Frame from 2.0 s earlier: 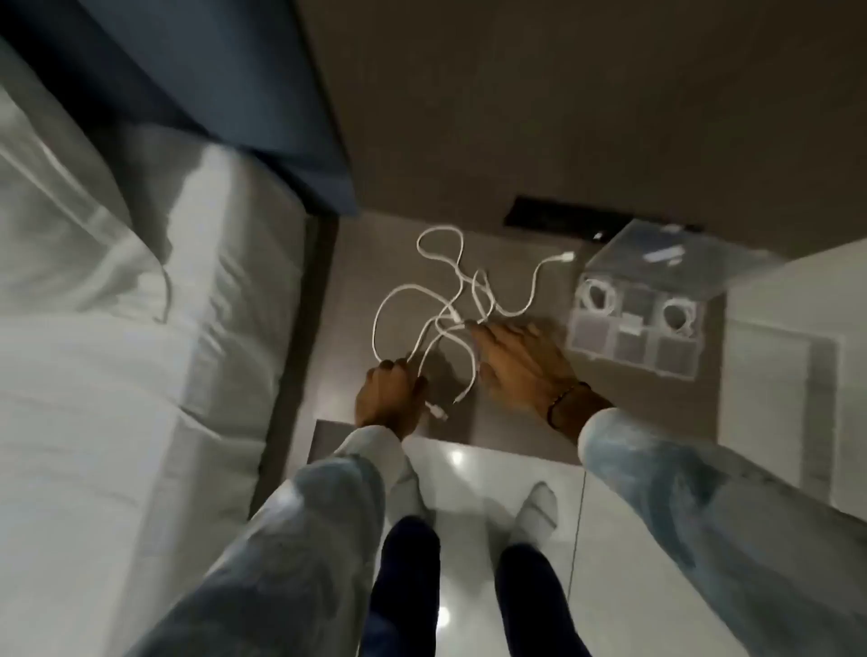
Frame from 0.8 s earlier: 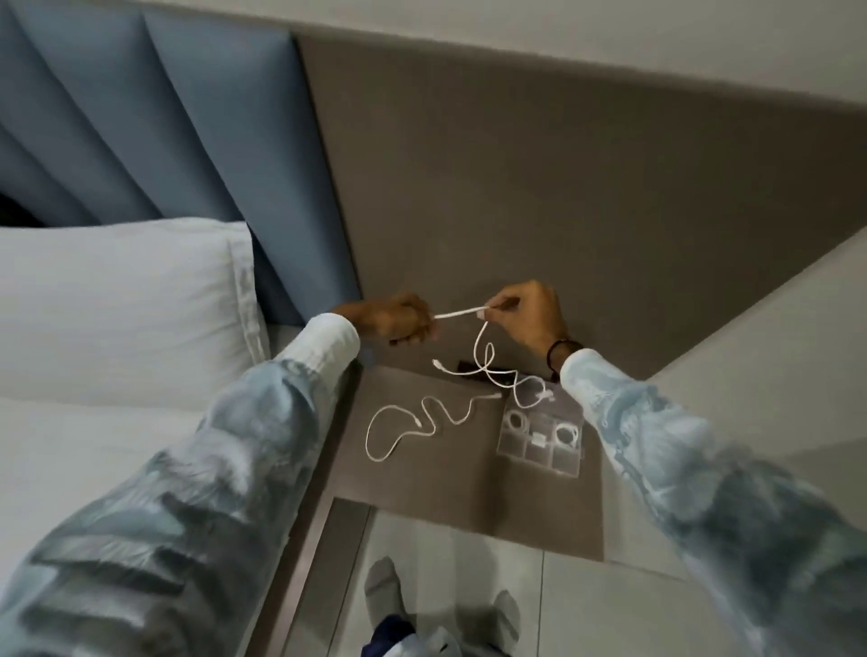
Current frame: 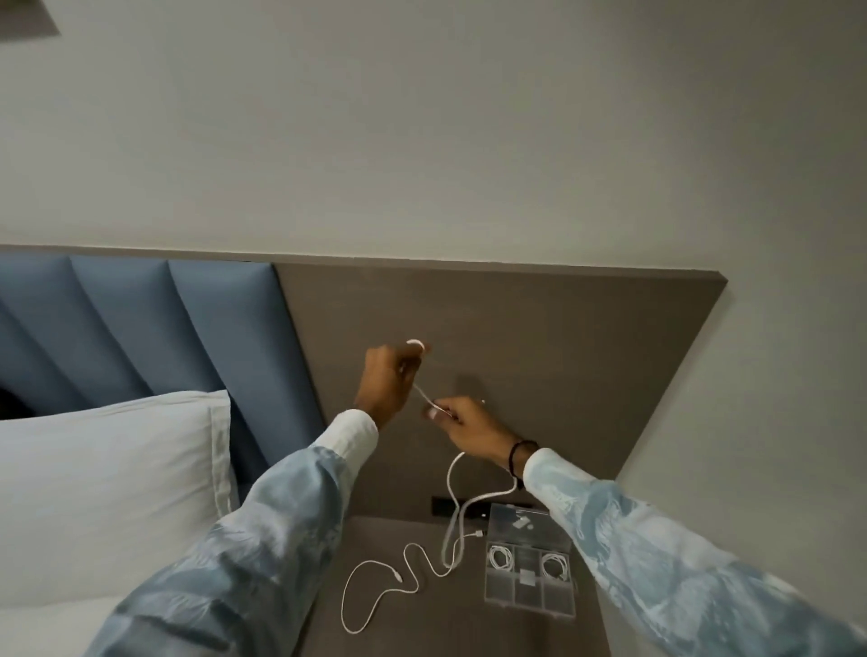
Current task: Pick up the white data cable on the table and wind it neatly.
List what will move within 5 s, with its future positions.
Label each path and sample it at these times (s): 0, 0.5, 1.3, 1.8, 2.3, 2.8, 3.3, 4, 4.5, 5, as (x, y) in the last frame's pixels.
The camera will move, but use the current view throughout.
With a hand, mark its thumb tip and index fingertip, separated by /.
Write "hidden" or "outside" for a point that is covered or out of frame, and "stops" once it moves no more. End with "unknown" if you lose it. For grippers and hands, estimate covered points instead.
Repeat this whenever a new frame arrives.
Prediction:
white data cable: (440, 410) (462, 379) (439, 375) (415, 406) (389, 381) (415, 409) (403, 402) (425, 401) (426, 397) (416, 403)
left hand: (418, 355)/(427, 355) (422, 363)/(432, 375) (401, 364)/(409, 382) (393, 402)/(392, 425) (365, 327)/(387, 332) (408, 395)/(422, 421) (398, 389)/(402, 414) (415, 382)/(432, 403) (413, 380)/(435, 393) (399, 382)/(409, 410)
right hand: (430, 409)/(421, 423) (464, 381)/(479, 414) (470, 399)/(479, 416) (436, 396)/(448, 406) (423, 429)/(434, 445) (445, 393)/(454, 402) (411, 404)/(410, 416) (438, 405)/(423, 409) (436, 395)/(425, 403) (457, 400)/(443, 400)

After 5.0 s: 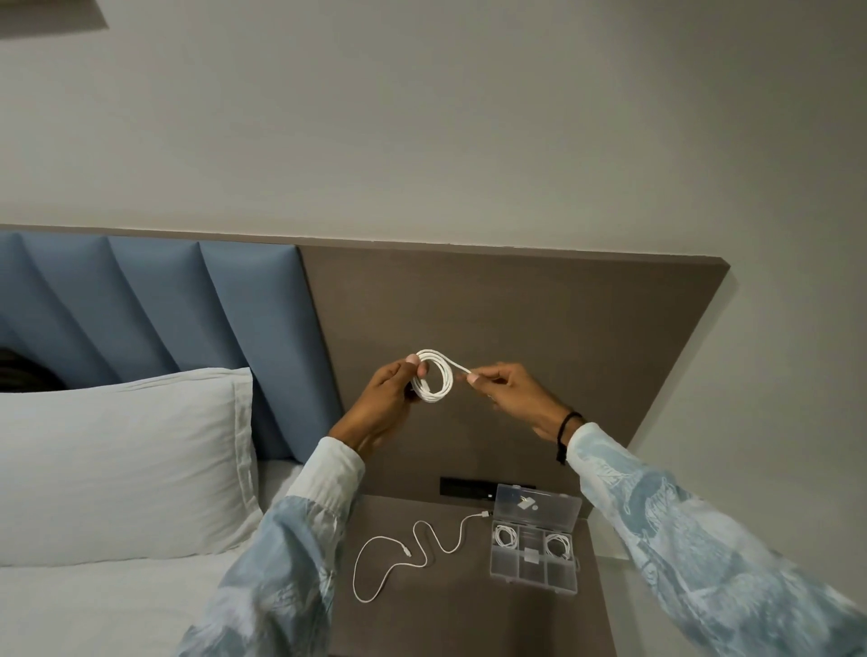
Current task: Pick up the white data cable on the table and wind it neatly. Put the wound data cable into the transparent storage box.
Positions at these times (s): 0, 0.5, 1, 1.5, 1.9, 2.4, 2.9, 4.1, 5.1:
white data cable: (432, 375) (452, 389) (449, 392) (449, 386) (441, 381) (422, 376) (434, 380) (490, 508) (504, 555)
left hand: (416, 355)/(426, 380) (434, 372)/(443, 393) (434, 379)/(447, 399) (434, 374)/(450, 385) (425, 367)/(439, 385) (399, 360)/(414, 379) (416, 376)/(440, 378) (484, 524)/(480, 522) (497, 562)/(495, 557)
right hand: (470, 374)/(457, 374) (467, 370)/(464, 371) (458, 378)/(452, 381) (441, 390)/(440, 385) (437, 385)/(436, 386) (442, 407)/(446, 395) (451, 383)/(450, 378) (498, 516)/(499, 516) (513, 561)/(514, 566)

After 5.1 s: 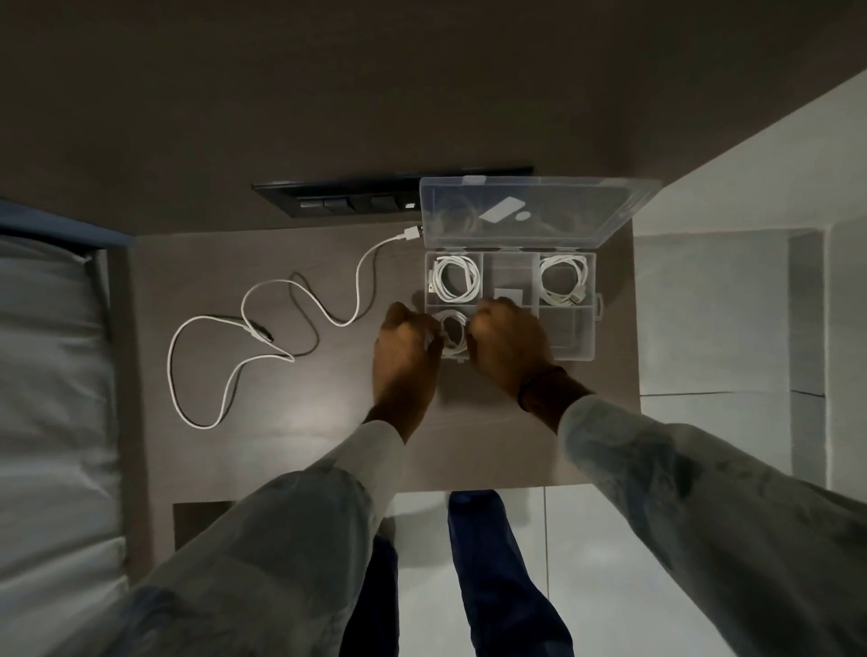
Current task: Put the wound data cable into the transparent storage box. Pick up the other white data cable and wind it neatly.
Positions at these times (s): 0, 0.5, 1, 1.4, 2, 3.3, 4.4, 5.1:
white data cable: (271, 339) (268, 324) outside hidden hidden hidden hidden hidden
left hand: (440, 336)/(436, 325) (365, 280)/(340, 249) outside unknown
right hand: (472, 331)/(475, 333) (420, 316)/(417, 288) unknown

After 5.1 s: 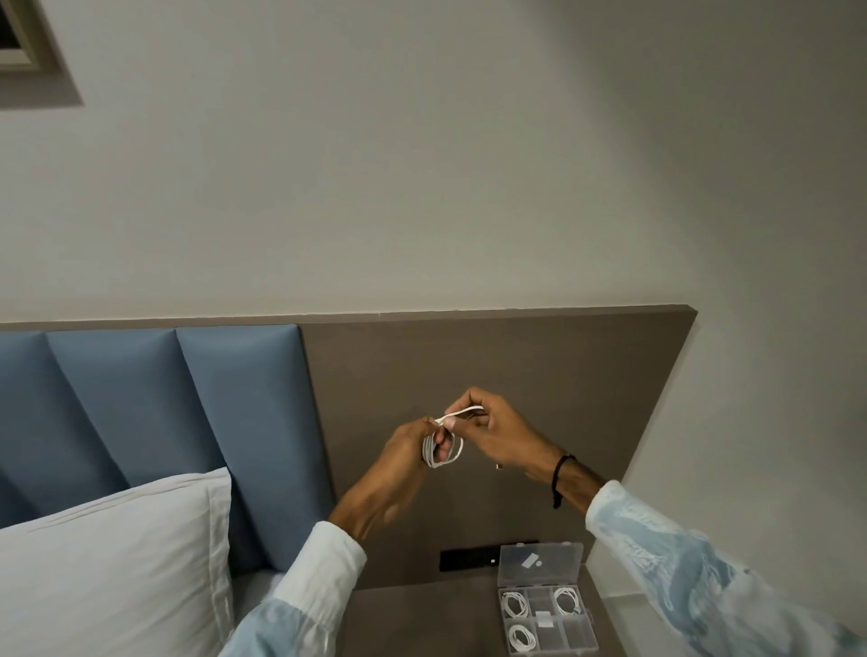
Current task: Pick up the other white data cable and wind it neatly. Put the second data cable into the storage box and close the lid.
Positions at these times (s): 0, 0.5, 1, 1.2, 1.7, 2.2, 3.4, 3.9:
white data cable: (443, 442) (428, 438) (450, 436) (446, 439) (420, 415) (437, 429) (561, 605) (578, 629)
left hand: (432, 429)/(443, 445) (412, 420)/(427, 441) (433, 426)/(444, 437) (429, 428)/(450, 441) (403, 404)/(408, 417) (424, 427)/(434, 430) (548, 597)/(550, 599) (567, 628)/(569, 626)
right hand: (447, 421)/(450, 419) (461, 429)/(452, 420) (453, 420)/(450, 418) (458, 429)/(443, 436) (460, 442)/(459, 432) (463, 431)/(452, 430) (567, 614)/(571, 607) (591, 632)/(592, 632)

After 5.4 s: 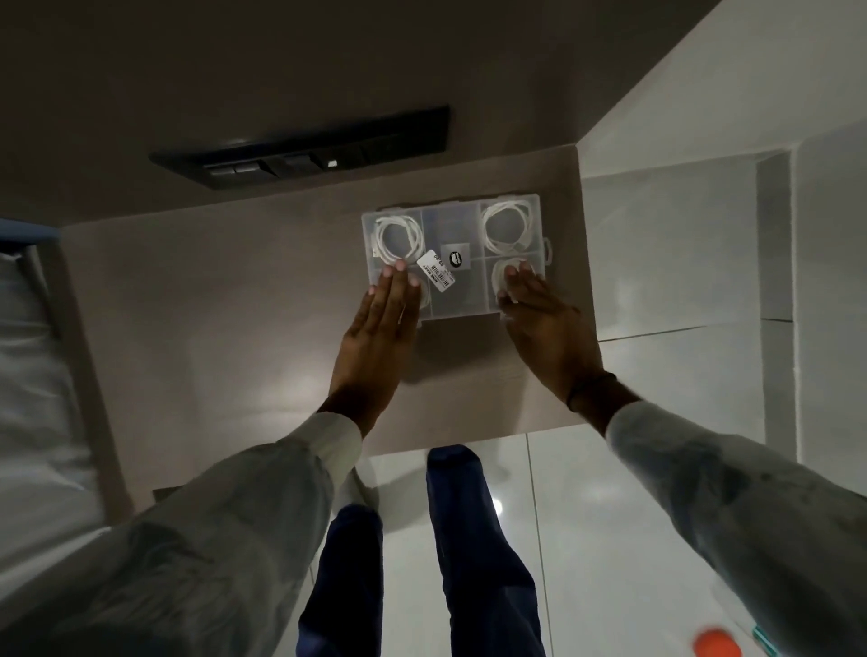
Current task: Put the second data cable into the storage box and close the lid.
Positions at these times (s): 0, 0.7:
left hand: (405, 325)/(408, 277) (418, 343)/(407, 285)
right hand: (517, 325)/(510, 301) (499, 336)/(500, 288)

